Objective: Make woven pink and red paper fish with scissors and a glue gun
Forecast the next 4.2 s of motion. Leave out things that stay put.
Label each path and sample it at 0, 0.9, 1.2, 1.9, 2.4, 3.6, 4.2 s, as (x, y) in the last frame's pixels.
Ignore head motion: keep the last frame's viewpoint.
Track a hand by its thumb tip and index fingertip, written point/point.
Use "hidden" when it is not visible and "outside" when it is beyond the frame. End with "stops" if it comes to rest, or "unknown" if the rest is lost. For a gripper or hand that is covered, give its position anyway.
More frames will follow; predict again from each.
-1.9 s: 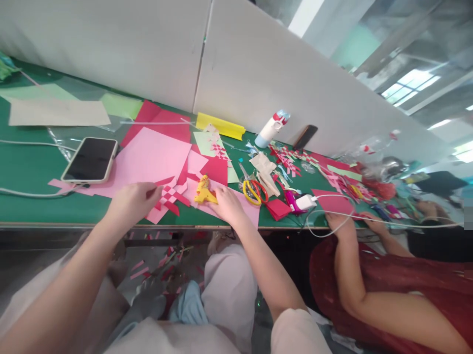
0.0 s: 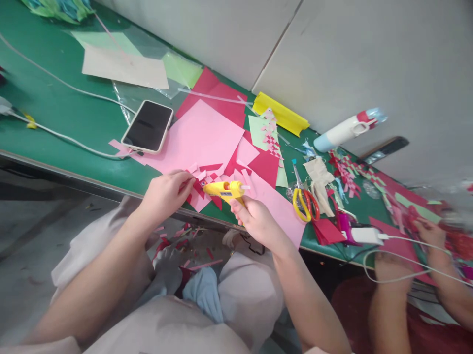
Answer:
yellow hot glue gun: (228, 190) (226, 188) (225, 191) (223, 185) (227, 192) (241, 196) (256, 200)
left hand: (193, 181)/(193, 183) (192, 181)/(193, 183) (192, 181)/(193, 183) (192, 181)/(193, 182) (192, 182)/(192, 183) (193, 186)/(196, 186) (195, 195)/(199, 192)
right hand: (230, 198)/(232, 212) (231, 197)/(232, 210) (228, 199)/(229, 212) (227, 193)/(229, 207) (230, 200)/(236, 214) (247, 200)/(234, 212) (266, 205)/(246, 217)

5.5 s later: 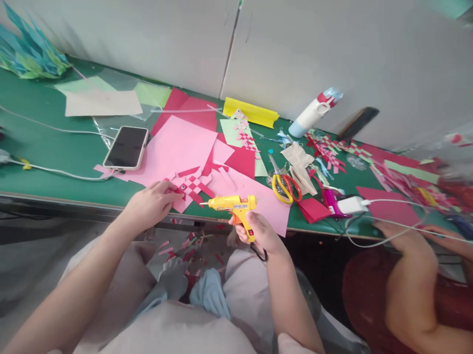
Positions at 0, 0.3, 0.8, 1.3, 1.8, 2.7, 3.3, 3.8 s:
left hand: (170, 200)/(182, 200) (170, 201)/(184, 201) (170, 198)/(178, 196) (170, 201)/(181, 196) (168, 204)/(183, 199) (181, 179)/(187, 177) (178, 180)/(180, 179) (179, 178)/(180, 182)

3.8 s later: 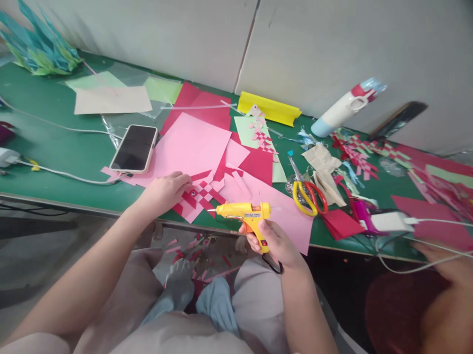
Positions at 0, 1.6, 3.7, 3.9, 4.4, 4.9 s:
yellow hot glue gun: (248, 214) (211, 183) (204, 177) (211, 174) (212, 175) (217, 170)
left hand: (189, 183)/(190, 187) (179, 196)/(182, 196) unknown
right hand: (258, 220)/(241, 232) (214, 186)/(221, 203) (206, 182)/(218, 197) (214, 176)/(222, 194) (216, 175)/(224, 195) (221, 171)/(227, 189)

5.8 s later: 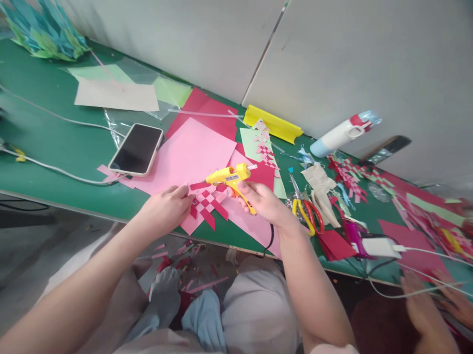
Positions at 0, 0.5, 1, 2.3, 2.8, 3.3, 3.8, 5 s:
yellow hot glue gun: (231, 178) (277, 178) (278, 204) (277, 211) stops
left hand: (188, 205)/(191, 201) (188, 204)/(194, 197) (186, 204)/(195, 196) (179, 200)/(192, 195) (208, 204)/(222, 197) (233, 230)/(247, 211) (229, 226)/(232, 219) (245, 237)/(231, 234)
right hand: (239, 179)/(241, 198) (278, 187)/(273, 197) (278, 214)/(288, 210) (229, 194)/(228, 197) (216, 213)/(210, 195) (196, 225)/(190, 202) (194, 233)/(187, 219) (211, 261)/(204, 253)

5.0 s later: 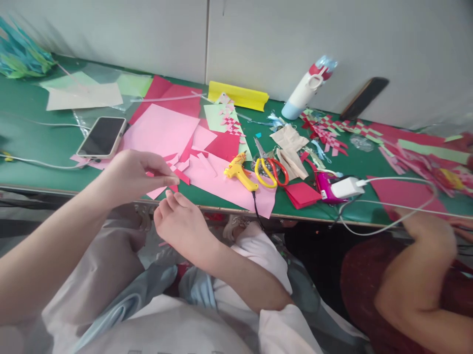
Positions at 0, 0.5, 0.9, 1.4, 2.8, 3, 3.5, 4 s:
left hand: (178, 180)/(170, 182) (167, 188)/(164, 192) (165, 205)/(164, 210) (166, 217)/(172, 222) (146, 197)/(158, 191) (157, 191)/(169, 185) stops
right hand: (165, 212)/(163, 209) (165, 250)/(173, 244) (169, 219)/(177, 214) (162, 220)/(171, 217) (173, 191)/(179, 186) (171, 192)/(177, 188) (169, 185)/(178, 194) (173, 189)/(178, 197)

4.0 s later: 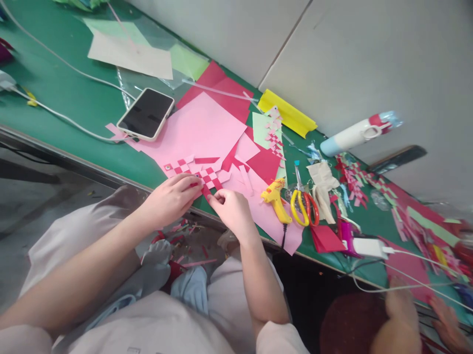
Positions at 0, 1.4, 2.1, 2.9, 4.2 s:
left hand: (196, 197)/(205, 190) (198, 214)/(205, 215) (192, 230)/(193, 238) (198, 208)/(205, 212) (212, 199)/(205, 195)
right hand: (209, 196)/(212, 206) (214, 202)/(206, 199) (214, 199)/(207, 201) (271, 206)/(282, 200) unknown

